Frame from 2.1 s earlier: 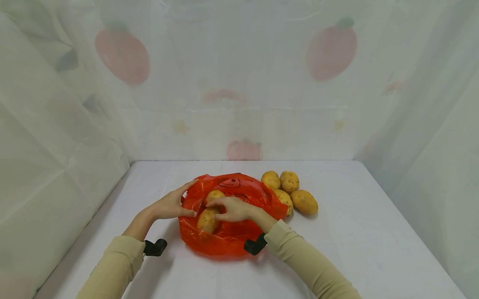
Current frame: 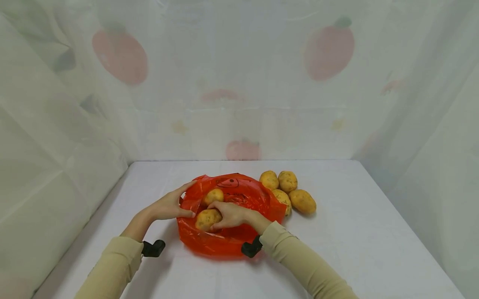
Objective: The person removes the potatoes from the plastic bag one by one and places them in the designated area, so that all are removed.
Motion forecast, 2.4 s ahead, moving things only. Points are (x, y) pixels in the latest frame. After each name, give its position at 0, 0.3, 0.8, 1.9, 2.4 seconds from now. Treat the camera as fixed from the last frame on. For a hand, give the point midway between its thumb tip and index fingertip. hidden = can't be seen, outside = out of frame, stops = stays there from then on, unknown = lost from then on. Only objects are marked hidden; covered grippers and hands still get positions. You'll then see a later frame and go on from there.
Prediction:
large roundish potato with dark spots: (208, 219) (211, 219) (215, 216) (228, 199) (244, 191)
right hand: (203, 221) (205, 219) (210, 215) (223, 198) (240, 190)

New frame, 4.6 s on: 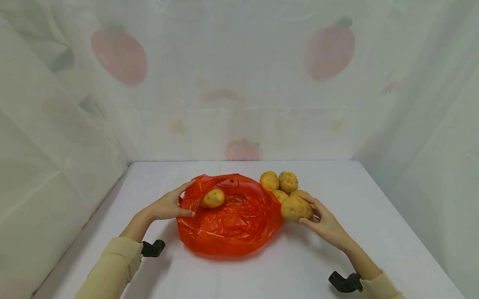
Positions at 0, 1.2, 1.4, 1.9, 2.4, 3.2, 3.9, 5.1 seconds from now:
large roundish potato with dark spots: (296, 209) (301, 221) (298, 224) (296, 229) (294, 229) (293, 230) (297, 231) (297, 231)
right hand: (295, 209) (299, 221) (296, 223) (293, 227) (290, 226) (291, 225) (297, 212) (267, 200)

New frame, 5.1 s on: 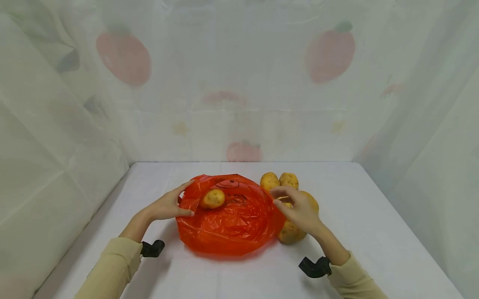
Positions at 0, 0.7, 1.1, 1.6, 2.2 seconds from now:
right hand: (267, 199) (242, 193) (228, 192) (219, 190) (216, 191)

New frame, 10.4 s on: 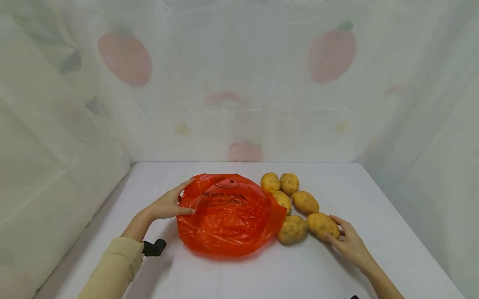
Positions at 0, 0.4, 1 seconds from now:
right hand: (323, 226) (322, 225) (327, 217)

